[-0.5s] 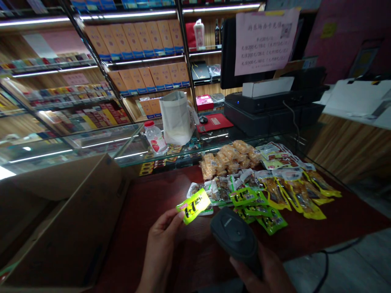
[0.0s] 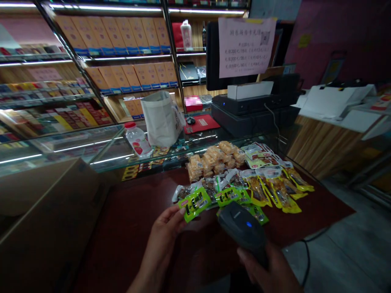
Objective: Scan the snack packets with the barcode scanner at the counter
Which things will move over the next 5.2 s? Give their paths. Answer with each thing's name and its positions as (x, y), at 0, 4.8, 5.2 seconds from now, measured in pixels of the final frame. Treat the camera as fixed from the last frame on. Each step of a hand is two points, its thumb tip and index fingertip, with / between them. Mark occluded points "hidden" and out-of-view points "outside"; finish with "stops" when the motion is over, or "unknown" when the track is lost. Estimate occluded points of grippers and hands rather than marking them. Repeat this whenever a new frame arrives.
green snack packet: hidden (169, 259) (203, 262)
left hand: (189, 210)/(184, 208) (143, 275)/(146, 281) (180, 266)/(184, 253)

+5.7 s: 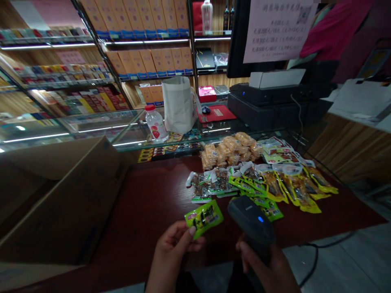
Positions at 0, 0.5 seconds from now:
black handheld barcode scanner: (252, 223) (235, 239)
green snack packet: (204, 218) (195, 209)
left hand: (198, 228)/(196, 227) (188, 218)/(186, 216)
right hand: (239, 241)/(239, 249) (234, 261)/(231, 241)

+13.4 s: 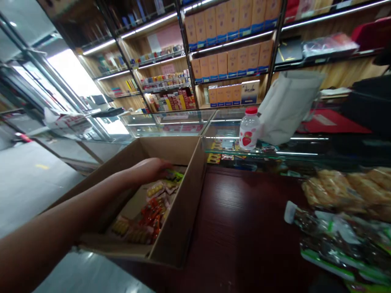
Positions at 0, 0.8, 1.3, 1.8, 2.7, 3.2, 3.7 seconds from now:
green snack packet: (175, 175) outside outside outside outside outside (357, 275)

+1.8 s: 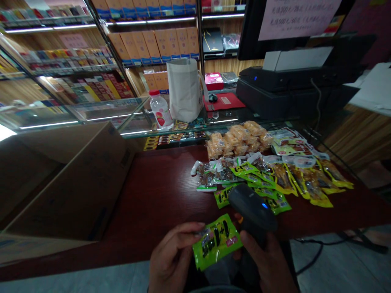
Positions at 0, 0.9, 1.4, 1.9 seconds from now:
black handheld barcode scanner: (252, 212) (243, 214) (254, 212) (242, 226)
green snack packet: (216, 242) (214, 256) (220, 222) (202, 191)
left hand: (191, 241)/(201, 246) (211, 241)/(214, 213) (210, 226)/(209, 229) (196, 198)/(193, 198)
right hand: (239, 228)/(235, 231) (226, 235)/(228, 232) (234, 226)/(235, 236) (239, 247)/(242, 249)

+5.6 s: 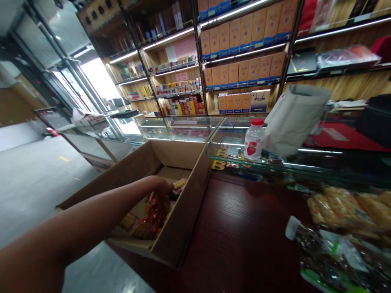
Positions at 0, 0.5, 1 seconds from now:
pink packet with yellow corn-shaped snack: hidden (182, 167) outside
left hand: (177, 192)/(175, 185) (179, 174)/(187, 157) outside

